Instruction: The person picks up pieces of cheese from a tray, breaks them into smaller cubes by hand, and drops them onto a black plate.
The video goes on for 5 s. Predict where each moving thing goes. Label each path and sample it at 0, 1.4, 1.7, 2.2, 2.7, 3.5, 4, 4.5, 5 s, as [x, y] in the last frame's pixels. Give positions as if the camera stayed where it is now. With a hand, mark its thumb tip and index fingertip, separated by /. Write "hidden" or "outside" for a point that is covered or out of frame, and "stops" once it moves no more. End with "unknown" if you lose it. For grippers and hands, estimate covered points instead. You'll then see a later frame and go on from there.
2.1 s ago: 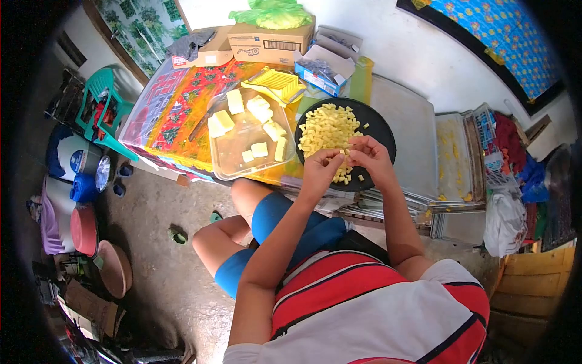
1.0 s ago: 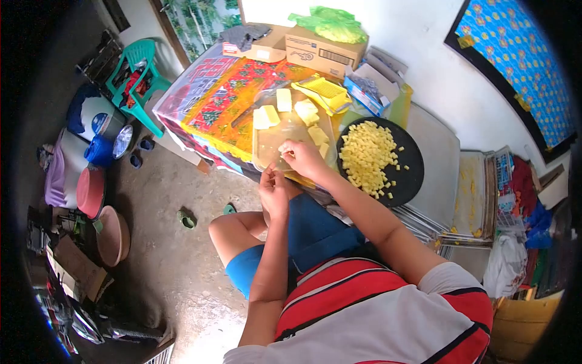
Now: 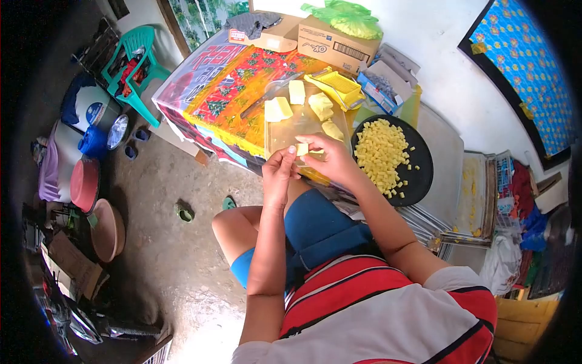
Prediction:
small cheese slab: [302, 149] [346, 150] [377, 154] [413, 169] [408, 168] [405, 163] [413, 167] stops
left hand: [292, 149]/[297, 152] [340, 157]/[341, 150] [369, 160]/[371, 155] [393, 172]/[390, 165] [405, 167]/[402, 164] [387, 161]/[387, 155] [376, 160]/[375, 157] [401, 167]/[397, 172] [403, 171]/[401, 165]
right hand: [306, 158]/[300, 138] [349, 149]/[344, 146] [380, 153]/[372, 156] [413, 170]/[411, 170] [408, 170]/[402, 169] [405, 167]/[403, 164] [404, 163]/[403, 155] [406, 167]/[404, 155] [411, 169]/[408, 156]

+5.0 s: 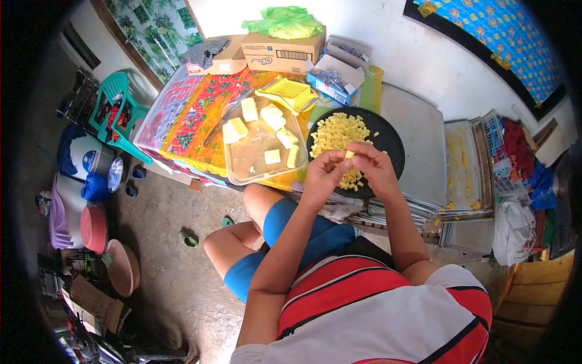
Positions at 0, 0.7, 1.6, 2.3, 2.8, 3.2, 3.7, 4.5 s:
small cheese slab: [349, 155] [340, 157] [327, 154] [341, 152] [349, 153] [350, 153] [350, 155] [356, 152]
left hand: [348, 163]/[346, 157] [338, 165]/[333, 153] [318, 159]/[323, 158] [336, 152]/[341, 161] [343, 151]/[347, 160] [346, 152]/[349, 160] [336, 151]/[341, 150] [347, 151]/[350, 162]
right hand: [354, 159]/[350, 146] [346, 162]/[342, 149] [331, 161]/[325, 145] [344, 163]/[340, 144] [354, 157]/[348, 145] [354, 158]/[351, 147] [362, 150]/[358, 144] [358, 157]/[358, 146]

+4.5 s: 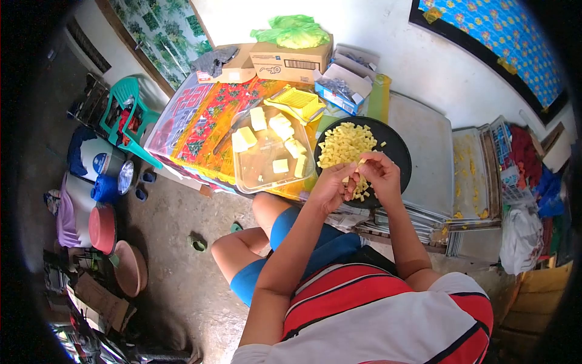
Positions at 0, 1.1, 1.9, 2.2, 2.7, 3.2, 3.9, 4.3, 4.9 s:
small cheese slab: [361, 163] [374, 162] [366, 163] [367, 165] hidden hidden hidden hidden hidden
left hand: [352, 162]/[355, 173] [359, 170]/[361, 168] [364, 167]/[363, 167] [362, 167]/[364, 165] [331, 155]/[344, 157] [311, 153]/[337, 150] [351, 167]/[354, 169] [364, 177]/[364, 170] [308, 174]/[307, 168]
right hand: [363, 168]/[363, 157] [377, 162]/[374, 154] [373, 164]/[369, 159] [376, 163]/[373, 157] [373, 167]/[373, 160] [340, 181]/[337, 169] [362, 171]/[359, 165] [377, 171]/[376, 162] [371, 165]/[373, 157]

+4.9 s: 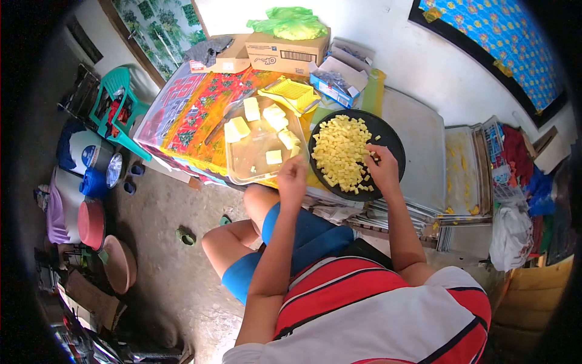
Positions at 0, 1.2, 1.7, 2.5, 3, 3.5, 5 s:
square cheese slab: [274, 157] [265, 148] [259, 156] [262, 145] [266, 143] [265, 143] [268, 157]
left hand: [303, 165]/[302, 159] [248, 166]/[251, 160] [254, 163]/[262, 157] [253, 148]/[263, 145] [259, 148]/[263, 141] [255, 146]/[263, 140] [261, 158]/[263, 151]
right hand: [367, 158]/[368, 149] [266, 146]/[262, 141] [262, 160]/[257, 149] [267, 148]/[263, 133] [266, 149]/[263, 132] [266, 149]/[263, 132] [272, 154]/[266, 148]

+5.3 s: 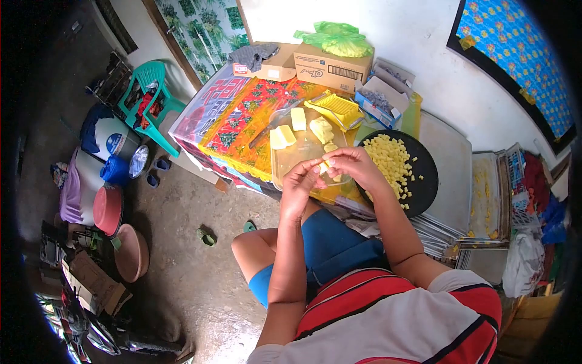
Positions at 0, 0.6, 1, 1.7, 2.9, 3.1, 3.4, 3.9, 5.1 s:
square cheese slab: [324, 167] hidden hidden hidden [306, 190] hidden hidden hidden hidden
left hand: [316, 168]/[320, 161] [296, 166]/[299, 166] [313, 170]/[315, 170] [314, 172]/[313, 170] [305, 172]/[313, 173] [299, 173]/[306, 173] [271, 174]/[275, 173] [278, 176]/[283, 172] [312, 176]/[316, 177]
right hand: [332, 161]/[325, 157] [328, 162]/[321, 158] [321, 167]/[318, 165] [323, 170]/[317, 165] [317, 180]/[311, 167] [314, 181]/[306, 164] [312, 176]/[306, 169] [303, 178]/[303, 176] [323, 185]/[314, 169]

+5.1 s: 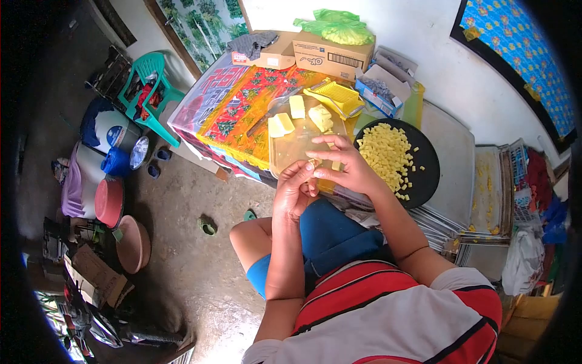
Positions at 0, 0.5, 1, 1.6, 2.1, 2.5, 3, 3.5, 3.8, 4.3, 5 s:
square cheese slab: hidden hidden [352, 184] [346, 184] [341, 184] [334, 171] [333, 172] [336, 172] [349, 166] [381, 167] [397, 164]
left hand: [308, 164]/[313, 165] [334, 167]/[339, 168] [358, 171]/[362, 165] [360, 182]/[359, 183] [326, 164]/[347, 165] [325, 172]/[330, 165] [328, 173]/[330, 167] [320, 170]/[331, 165] [335, 163]/[340, 167] [372, 161]/[375, 160] [392, 161]/[389, 173]
right hand: [319, 173]/[310, 157] [341, 177]/[335, 162] [402, 174]/[398, 164] [384, 176]/[379, 166] [346, 195]/[343, 177] [338, 172]/[332, 158] [337, 173]/[331, 159] [345, 170]/[336, 157] [353, 169]/[345, 154] [384, 165]/[375, 155] [401, 163]/[394, 161]

